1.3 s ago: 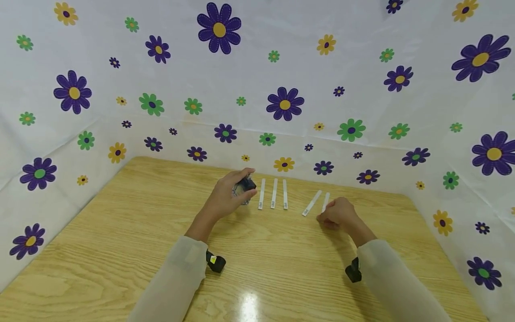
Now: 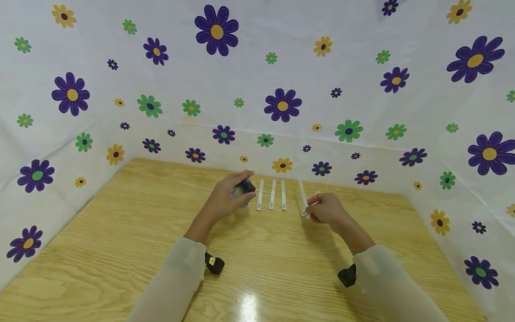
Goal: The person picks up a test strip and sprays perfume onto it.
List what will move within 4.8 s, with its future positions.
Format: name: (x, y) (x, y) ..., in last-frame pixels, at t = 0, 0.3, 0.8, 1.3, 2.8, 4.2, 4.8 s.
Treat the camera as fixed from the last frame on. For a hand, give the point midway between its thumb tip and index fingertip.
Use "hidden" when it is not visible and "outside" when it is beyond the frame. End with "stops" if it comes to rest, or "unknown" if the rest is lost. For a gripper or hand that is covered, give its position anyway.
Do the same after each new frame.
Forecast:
white paper test strip: (304, 199) (292, 199) (276, 199) (268, 198) (268, 199) (261, 195) (253, 193)
right hand: (306, 206) (295, 207) (282, 209) (274, 208) (275, 210) (265, 203) (256, 197)

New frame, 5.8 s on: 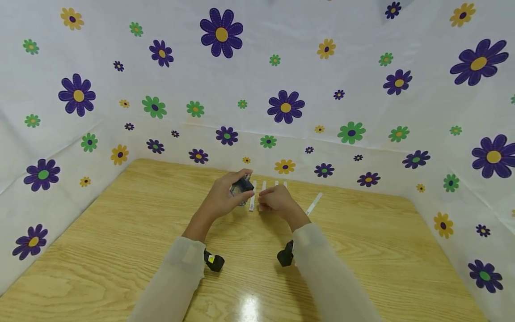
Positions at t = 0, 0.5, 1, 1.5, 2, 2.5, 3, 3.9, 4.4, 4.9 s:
white paper test strip: (313, 205) (313, 205) (313, 205) (313, 205) (316, 205) (318, 204) (317, 203) (317, 199) (310, 197) (294, 196)
right hand: (260, 195) (280, 192) (303, 199) (312, 207) (309, 209) (313, 212) (315, 213) (314, 208) (305, 201) (292, 200)

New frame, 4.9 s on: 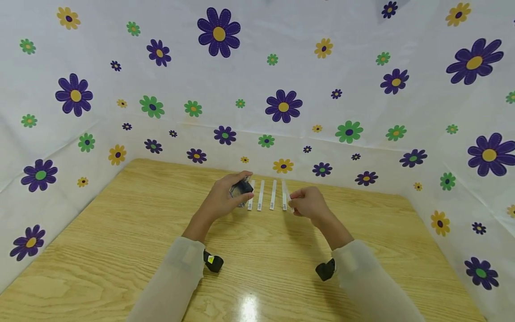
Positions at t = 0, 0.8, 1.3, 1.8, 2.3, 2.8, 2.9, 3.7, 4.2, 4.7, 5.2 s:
white paper test strip: (288, 196) (271, 196) (264, 195) (265, 195) (265, 196) (265, 196) (265, 196) (265, 196) (278, 195) (292, 193) (301, 193)
right hand: (290, 200) (274, 202) (270, 205) (270, 206) (270, 206) (270, 206) (270, 206) (271, 206) (282, 201) (294, 198) (301, 199)

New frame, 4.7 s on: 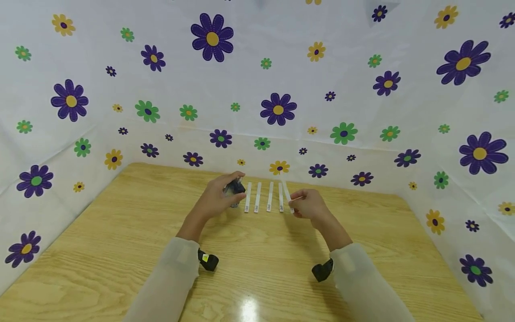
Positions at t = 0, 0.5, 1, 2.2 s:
white paper test strip: (287, 194) (296, 194) (296, 198) (297, 200)
left hand: (248, 183) (245, 181) (243, 184) (238, 189)

